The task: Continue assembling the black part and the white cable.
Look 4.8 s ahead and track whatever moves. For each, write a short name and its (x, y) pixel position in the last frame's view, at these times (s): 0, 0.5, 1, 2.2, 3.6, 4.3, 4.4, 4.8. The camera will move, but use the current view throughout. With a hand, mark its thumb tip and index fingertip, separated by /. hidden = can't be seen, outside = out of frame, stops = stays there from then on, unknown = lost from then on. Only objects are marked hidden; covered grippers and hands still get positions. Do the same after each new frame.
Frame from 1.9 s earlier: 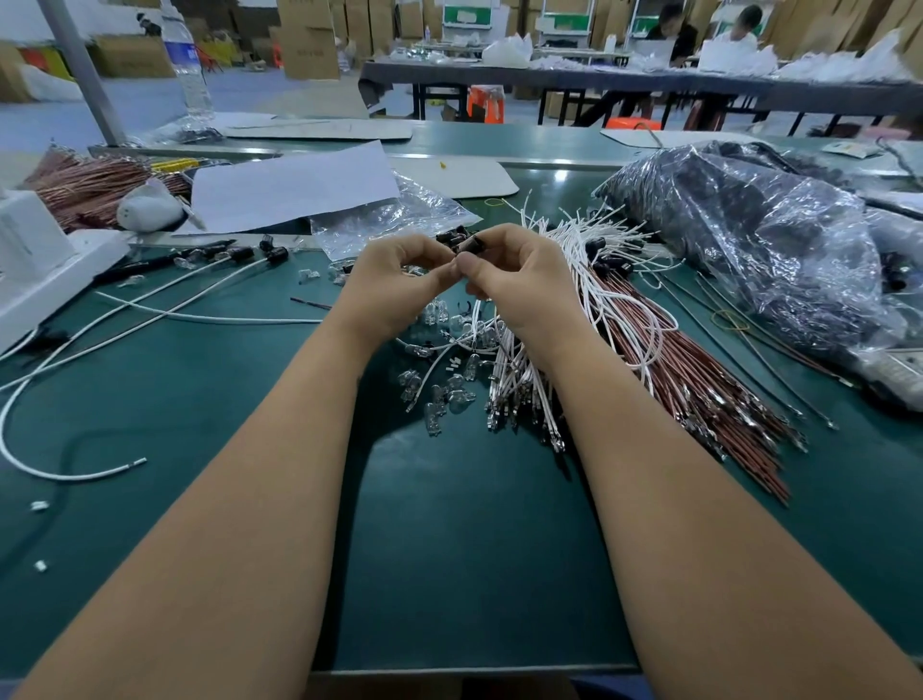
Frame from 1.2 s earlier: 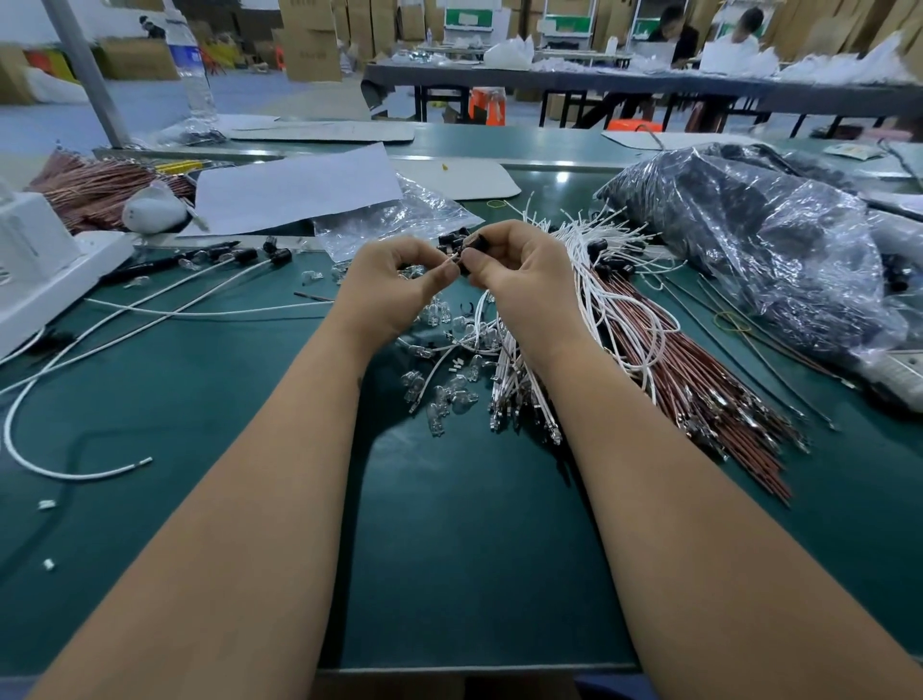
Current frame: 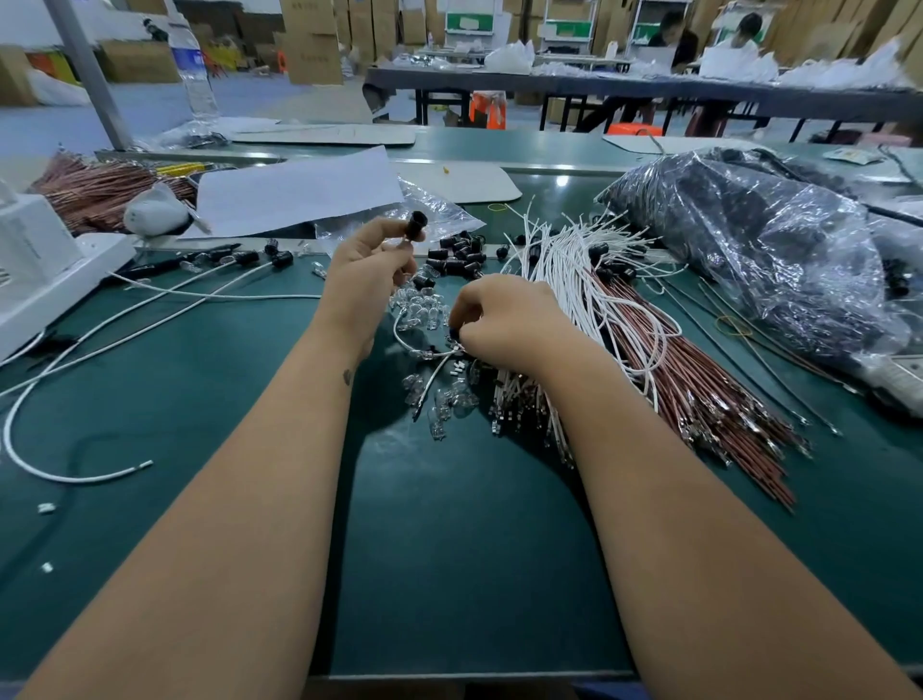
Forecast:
black socket with white and brown wires: (415, 227) (437, 269) (460, 258) (473, 276) hidden (251, 238) stops
small clear plastic insert: hidden (459, 334) (489, 253) (487, 273) hidden hidden hidden hidden
left hand: (406, 251)/(426, 237) (431, 269)/(439, 277) (453, 266)/(460, 272) (457, 281)/(459, 274) (282, 263)/(282, 190) (460, 270)/(472, 252) (461, 272)/(475, 260) (434, 261)/(464, 224)
right hand: (472, 328)/(445, 326) (461, 330)/(448, 328) (495, 250)/(499, 250) (491, 266)/(492, 269) (578, 242)/(566, 232) (546, 289)/(560, 290) (555, 293)/(563, 300) (578, 266)/(568, 255)

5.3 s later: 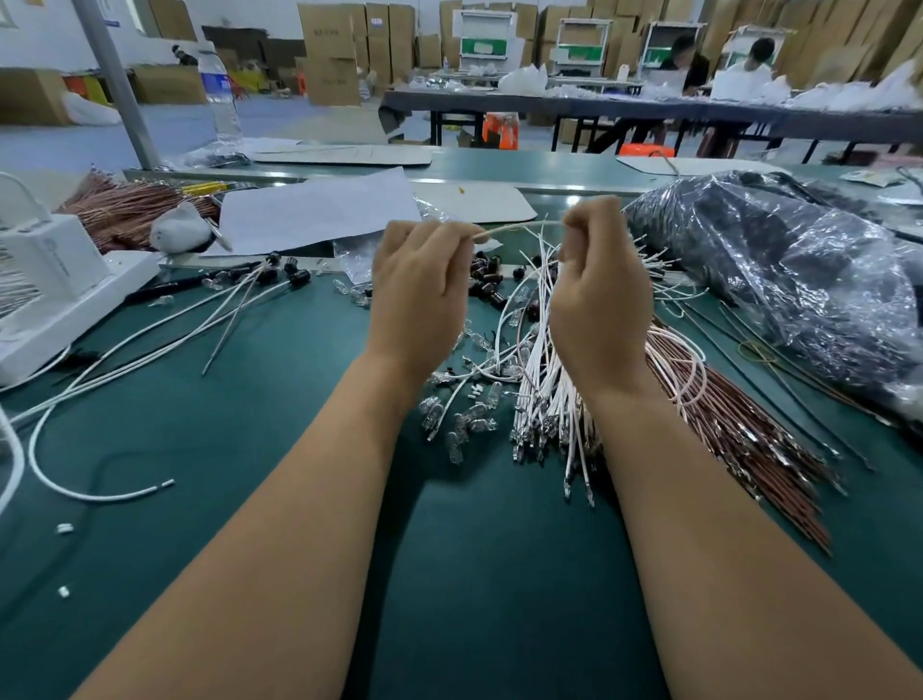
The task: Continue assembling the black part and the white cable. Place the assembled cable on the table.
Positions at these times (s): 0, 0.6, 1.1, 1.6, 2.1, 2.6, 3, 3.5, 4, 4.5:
white cable: (526, 224) (497, 287) (488, 279) (485, 303) (499, 293) (497, 301) (510, 295) (512, 276) (500, 287) (508, 295)
black socket: hidden hidden hidden hidden hidden hidden hidden (457, 276) (482, 285) (494, 296)
left hand: (465, 234)/(478, 233) (485, 277)/(491, 270) (442, 267)/(453, 251) (465, 294)/(461, 296) (437, 306)/(454, 270) (462, 322)/(460, 311) (461, 299)/(460, 315) (453, 287)/(449, 269) (469, 296)/(475, 277) (479, 306)/(482, 275)
right hand: (576, 230)/(564, 234) (506, 282)/(500, 291) (510, 281)/(501, 277) (497, 297)/(491, 305) (514, 294)/(509, 302) (517, 300)/(498, 295) (530, 300)/(517, 301) (525, 280)/(516, 282) (512, 288)/(503, 291) (508, 294)/(498, 294)

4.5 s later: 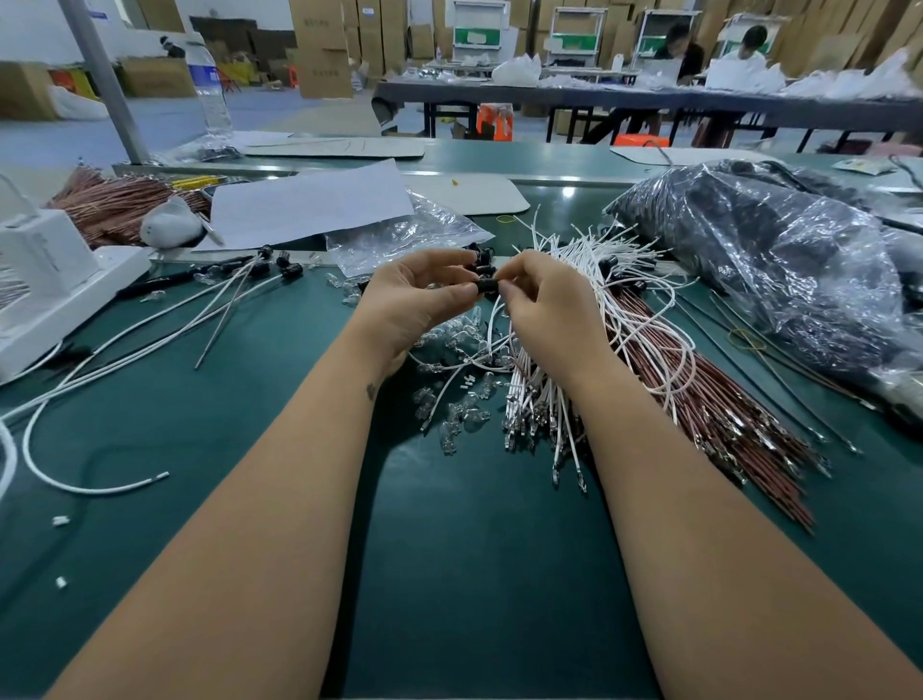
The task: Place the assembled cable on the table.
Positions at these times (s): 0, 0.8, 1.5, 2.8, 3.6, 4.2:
white cable: (500, 284) (448, 267) (446, 252) (291, 362) (281, 361) (275, 359)
black socket: (487, 286) (516, 269) (530, 259) (478, 265) (481, 275) (488, 269)
left hand: (472, 296)/(475, 265) (383, 267)/(390, 249) (366, 247)/(371, 252) (456, 268)/(464, 271) (463, 273)/(470, 275) (471, 276)/(477, 275)
right hand: (501, 284)/(491, 283) (523, 266)/(526, 257) (538, 258)/(543, 252) (502, 271)/(505, 273) (514, 262)/(507, 274) (504, 263)/(498, 270)

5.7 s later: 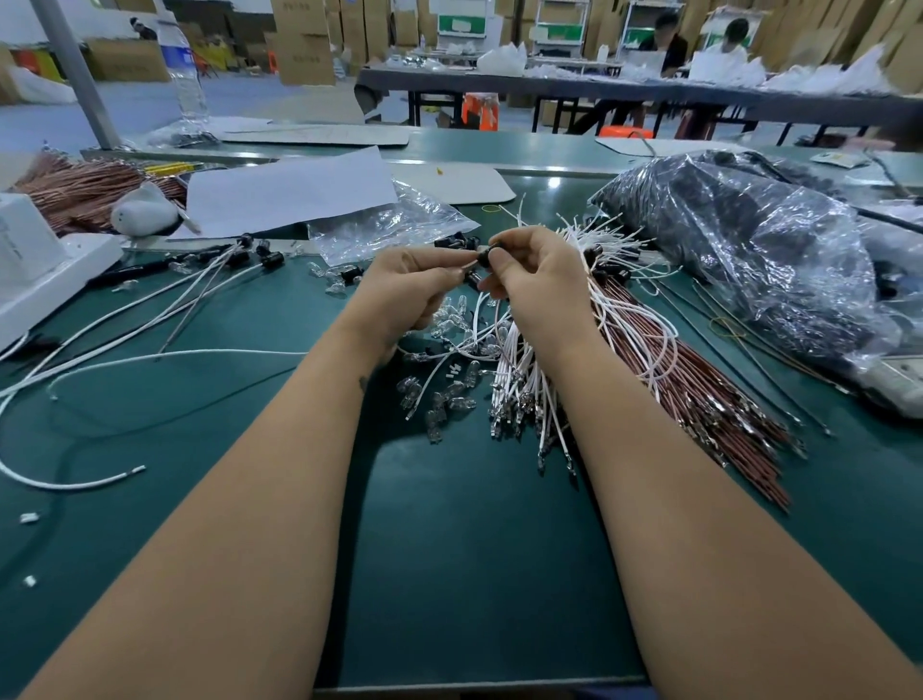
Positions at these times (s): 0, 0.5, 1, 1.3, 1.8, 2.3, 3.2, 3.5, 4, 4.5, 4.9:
white cable: (252, 352) (256, 366) (261, 367) (264, 372) (264, 350) (247, 347) (244, 341) (251, 328) (253, 315) (254, 337) (258, 360)
black socket: (483, 257) (486, 255) (479, 248) (472, 243) (477, 264) (460, 270) (475, 269) (480, 267) (484, 256) (476, 264) (466, 259)
brown wire: hidden hidden hidden hidden (496, 232) (514, 261) (491, 259) (475, 258) (449, 257) (444, 265) (305, 356)
left hand: (455, 276)/(478, 259) (466, 262)/(466, 266) (466, 253)/(469, 252) (459, 250)/(461, 246) (468, 268)/(471, 267) (444, 272)/(452, 268) (458, 273)/(463, 268) (448, 269)/(454, 263) (439, 260)/(441, 247) (456, 269)/(457, 264) (444, 265)/(445, 265)

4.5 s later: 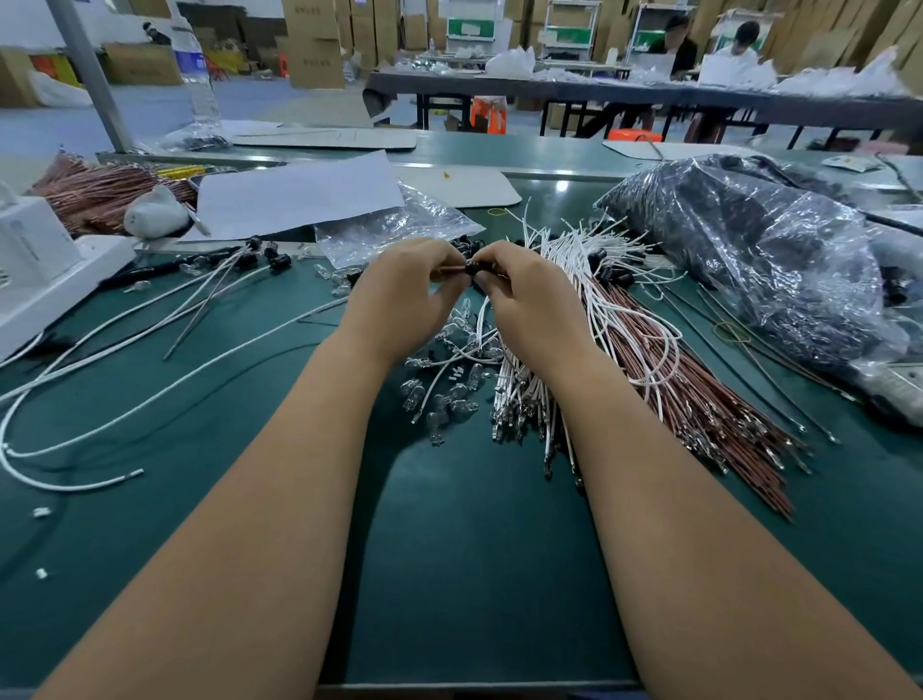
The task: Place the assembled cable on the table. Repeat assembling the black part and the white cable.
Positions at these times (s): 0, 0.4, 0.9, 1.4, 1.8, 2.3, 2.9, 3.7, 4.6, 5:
white cable: (260, 338) (263, 360) (263, 359) (266, 364) (267, 366) (266, 367) (261, 368) (248, 330) (243, 322) (243, 318)
black socket: (479, 267) (469, 262) (472, 265) (485, 268) (489, 266) (489, 262) (483, 260) (444, 239) (464, 263) (468, 266)
brown wire: (447, 268) (309, 357) (310, 355) (309, 356) (309, 356) (309, 359) (300, 361) (302, 317) (307, 316) (309, 315)
small clear plastic insert: hidden hidden hidden hidden hidden hidden hidden (453, 333) (492, 255) (489, 259)
left hand: (459, 272)/(460, 267) (447, 268)/(448, 268) (453, 272)/(457, 268) (472, 280)/(471, 282) (479, 284)/(477, 289) (478, 280)/(472, 293) (474, 272)/(471, 273) (444, 245)/(452, 242) (446, 253)/(446, 277) (450, 251)/(443, 278)
right hand: (481, 270)/(471, 265) (510, 267)/(492, 259) (504, 263)/(498, 259) (507, 261)/(501, 256) (510, 260)/(502, 253) (508, 257)/(503, 254) (480, 260)/(491, 264) (455, 327)/(444, 326) (503, 248)/(500, 248) (499, 254)/(495, 257)

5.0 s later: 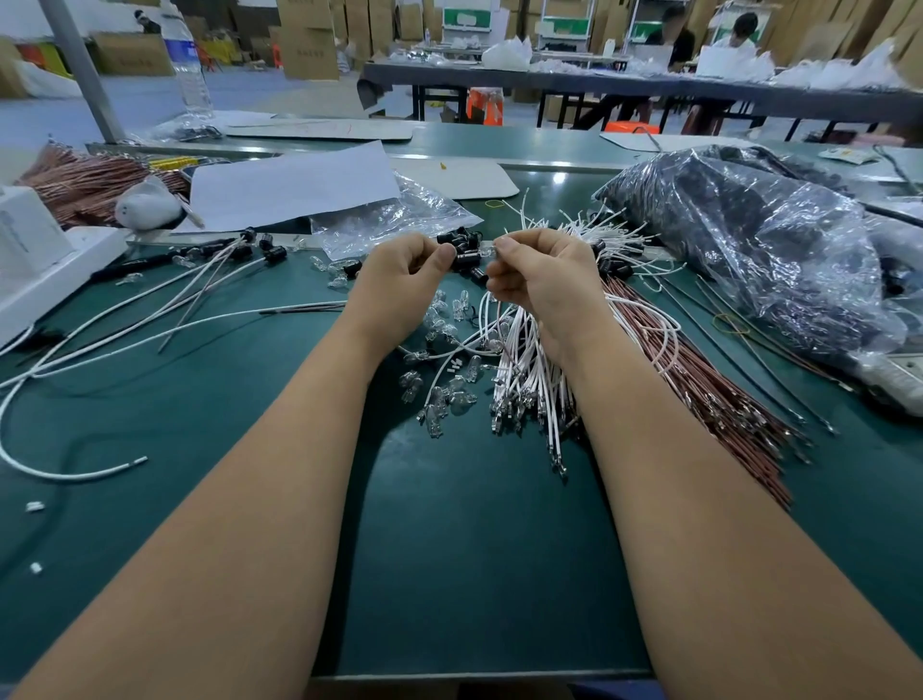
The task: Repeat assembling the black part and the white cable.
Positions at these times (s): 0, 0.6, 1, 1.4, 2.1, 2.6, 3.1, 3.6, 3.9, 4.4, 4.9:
white cable: (238, 312) (234, 310) (240, 305) (230, 301) (230, 301) (229, 303) (224, 304) (234, 302) (232, 299) (208, 269) (171, 369)
black socket: (466, 258) (474, 261) (470, 262) (471, 265) (463, 259) (472, 266) (472, 266) (468, 264) (474, 258) (473, 238) hidden
brown wire: (306, 309) (303, 308) (305, 308) (306, 305) (299, 307) (301, 309) (304, 309) (305, 309) (309, 308) (275, 261) hidden
left hand: (449, 243)/(441, 271) (459, 263)/(458, 272) (459, 251)/(450, 282) (461, 257)/(455, 273) (445, 266)/(450, 262) (457, 277)/(460, 273) (457, 275)/(460, 261) (457, 272)/(459, 268) (461, 265)/(464, 271) (402, 232)/(410, 224) (300, 258)/(299, 206)
right hand: (498, 246)/(494, 249) (492, 259)/(488, 258) (491, 264)/(489, 261) (493, 269)/(489, 267) (498, 253)/(496, 250) (488, 254)/(493, 260) (488, 260)/(495, 267) (480, 262)/(489, 272) (492, 242)/(486, 257) (500, 242)/(493, 233) (561, 251)/(555, 252)

